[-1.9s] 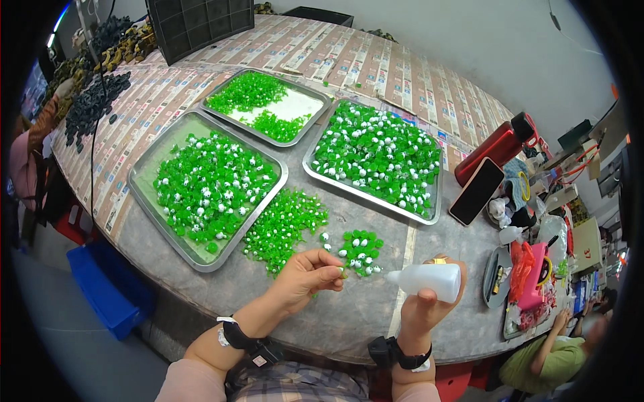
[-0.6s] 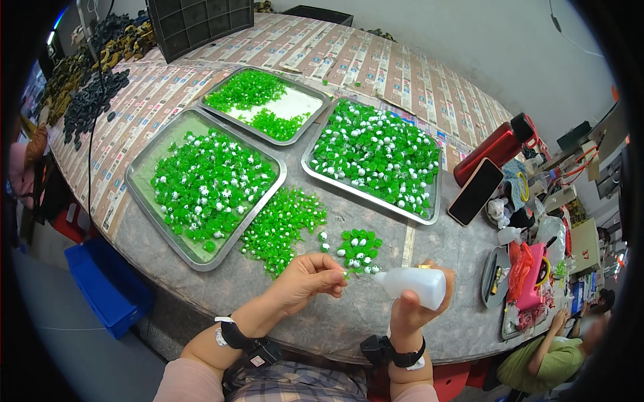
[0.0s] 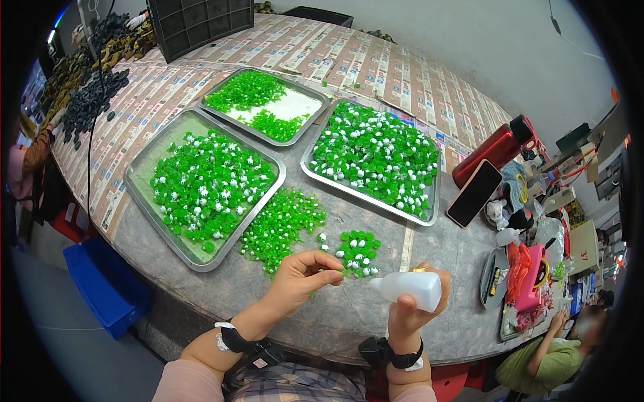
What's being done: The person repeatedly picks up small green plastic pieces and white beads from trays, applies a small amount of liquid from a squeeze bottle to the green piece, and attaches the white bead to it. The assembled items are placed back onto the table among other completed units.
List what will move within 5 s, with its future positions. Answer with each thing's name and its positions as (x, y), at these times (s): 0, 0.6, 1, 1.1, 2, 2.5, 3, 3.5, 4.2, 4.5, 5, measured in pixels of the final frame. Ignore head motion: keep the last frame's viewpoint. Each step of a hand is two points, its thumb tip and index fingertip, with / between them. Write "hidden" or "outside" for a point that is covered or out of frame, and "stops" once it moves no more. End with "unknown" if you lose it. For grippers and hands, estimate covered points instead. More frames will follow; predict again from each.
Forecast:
white squeeze bottle: (410, 289) (461, 235) (450, 243) (450, 243) (450, 243) (450, 243) (450, 243) (450, 243) (450, 243) (452, 239) (452, 255)
small green plastic piece: (343, 272) (342, 268) (340, 263) (343, 263) (346, 277) (348, 270) (348, 277) (246, 201) hidden hidden hidden
white bead with green base: (373, 270) (373, 270) (373, 270) (373, 270) (353, 274) (356, 272) (354, 276) (251, 198) hidden hidden hidden
left hand: (337, 275)/(340, 268) (335, 269)/(338, 264) (333, 265)/(334, 262) (335, 265)/(336, 262) (339, 274)/(343, 271) (340, 270)/(343, 268) (342, 279)/(342, 272) (246, 204)/(240, 198) (312, 267)/(309, 262) (330, 268)/(332, 267) (336, 261)/(340, 257)
right hand: (393, 302)/(421, 273) (453, 238)/(463, 232) (389, 271)/(394, 260) (376, 278)/(381, 267) (356, 279)/(359, 267) (360, 278)/(364, 265) (357, 280)/(354, 264) (418, 251)/(423, 232) (479, 250)/(483, 244) (443, 241)/(459, 235) (455, 265)/(459, 247)

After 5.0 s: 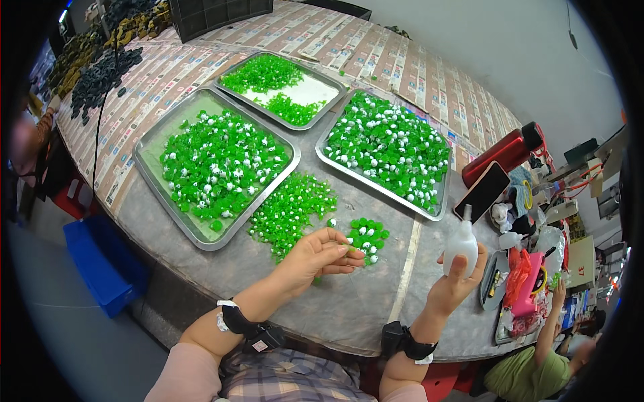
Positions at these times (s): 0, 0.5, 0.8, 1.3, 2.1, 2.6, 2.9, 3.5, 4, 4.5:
white squeeze bottle: (461, 247) (423, 276) (417, 271) (417, 270) (418, 270) (444, 262) (466, 235) (453, 243) stops
small green plastic piece: (360, 256) (355, 256) (355, 258) (355, 256) (355, 254) (353, 251) (348, 245) (346, 245) (353, 257) (353, 252)
right hand: (463, 258)/(466, 242) (414, 294)/(438, 262) (411, 284)/(432, 259) (408, 281)/(431, 255) (416, 284)/(431, 259) (440, 259)/(458, 248) (461, 238)/(473, 228) (373, 271)/(374, 259) (360, 266)/(362, 254) (366, 262)/(370, 247)

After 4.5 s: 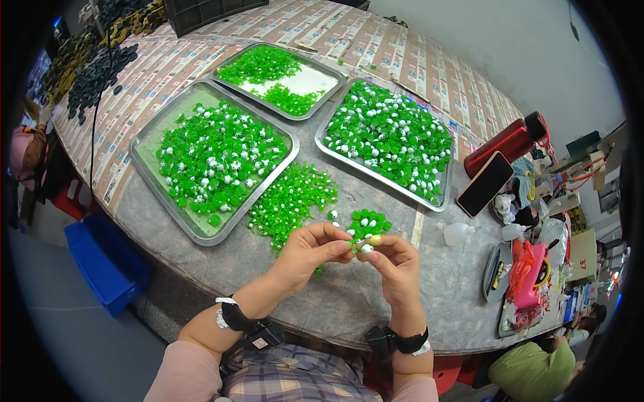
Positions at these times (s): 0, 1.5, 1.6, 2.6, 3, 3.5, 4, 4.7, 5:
white squeeze bottle: (457, 234) (457, 234) (457, 234) (457, 234) (457, 234) (472, 231) (450, 255) (416, 266) (416, 263)
small green plastic piece: hidden (319, 267) (329, 265) (341, 251) (355, 255) (356, 250) stops
left hand: (343, 243)/(349, 240) (266, 192)/(280, 185) (295, 203)/(306, 197) (338, 241)/(345, 231) (347, 257)/(357, 248) (350, 251)/(360, 242) (346, 248)/(349, 246) stops
right hand: (368, 255)/(373, 240) (327, 275)/(329, 267) (332, 271)/(336, 266) (351, 258)/(353, 252) (409, 240)/(411, 238) (468, 227)/(475, 220) (453, 272)/(464, 241) (399, 273)/(430, 251) (402, 268)/(429, 249)

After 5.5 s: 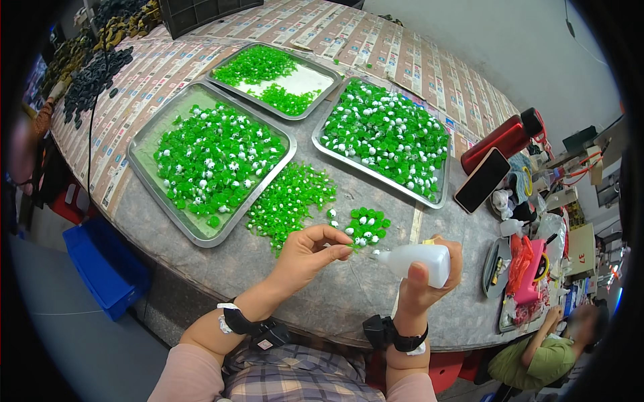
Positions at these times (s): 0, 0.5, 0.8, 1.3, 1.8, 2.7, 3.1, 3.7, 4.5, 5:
white squeeze bottle: (418, 262) (472, 220) (462, 225) (459, 232) (459, 232) (459, 232) (459, 232) (459, 232) (459, 232) (461, 243)
small green plastic piece: (353, 246) (350, 242) (350, 240) (349, 240) (359, 261) (354, 248) (357, 258) hidden hidden hidden
white bead with green base: (375, 253) (375, 253) (375, 253) (375, 253) (367, 257) (362, 250) (364, 257) hidden hidden hidden
left hand: (347, 249)/(349, 242) (344, 247)/(346, 241) (344, 244)/(344, 239) (341, 244)/(342, 238) (350, 257)/(355, 252) (346, 250)/(348, 245) (350, 259)/(351, 252) (217, 171)/(204, 159) (338, 255)/(347, 248) (339, 244)/(343, 240)
right hand: (409, 268)/(427, 249) (468, 223)/(476, 217) (459, 228)/(466, 218) (450, 230)/(456, 225) (366, 264)/(375, 251) (365, 256)/(370, 243) (367, 259)/(366, 244) (340, 254)/(343, 246) (474, 230)/(492, 227) (460, 251)/(470, 232)

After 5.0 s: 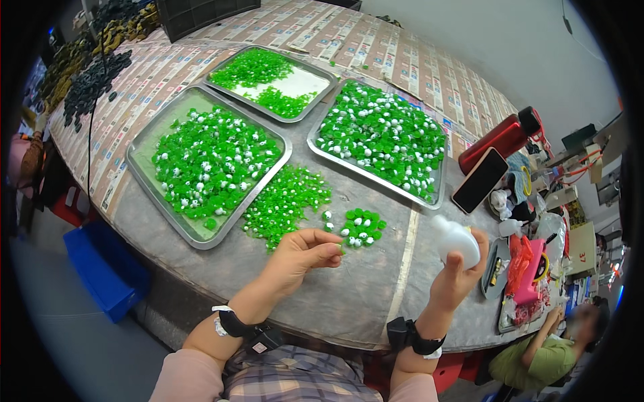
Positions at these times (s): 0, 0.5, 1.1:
white squeeze bottle: (456, 244) (412, 268) (415, 267)
left hand: (334, 246)/(338, 241) (339, 253)/(340, 253) (339, 250)/(340, 254)
right hand: (454, 252)/(465, 232) (394, 283)/(424, 253) (402, 277)/(425, 252)

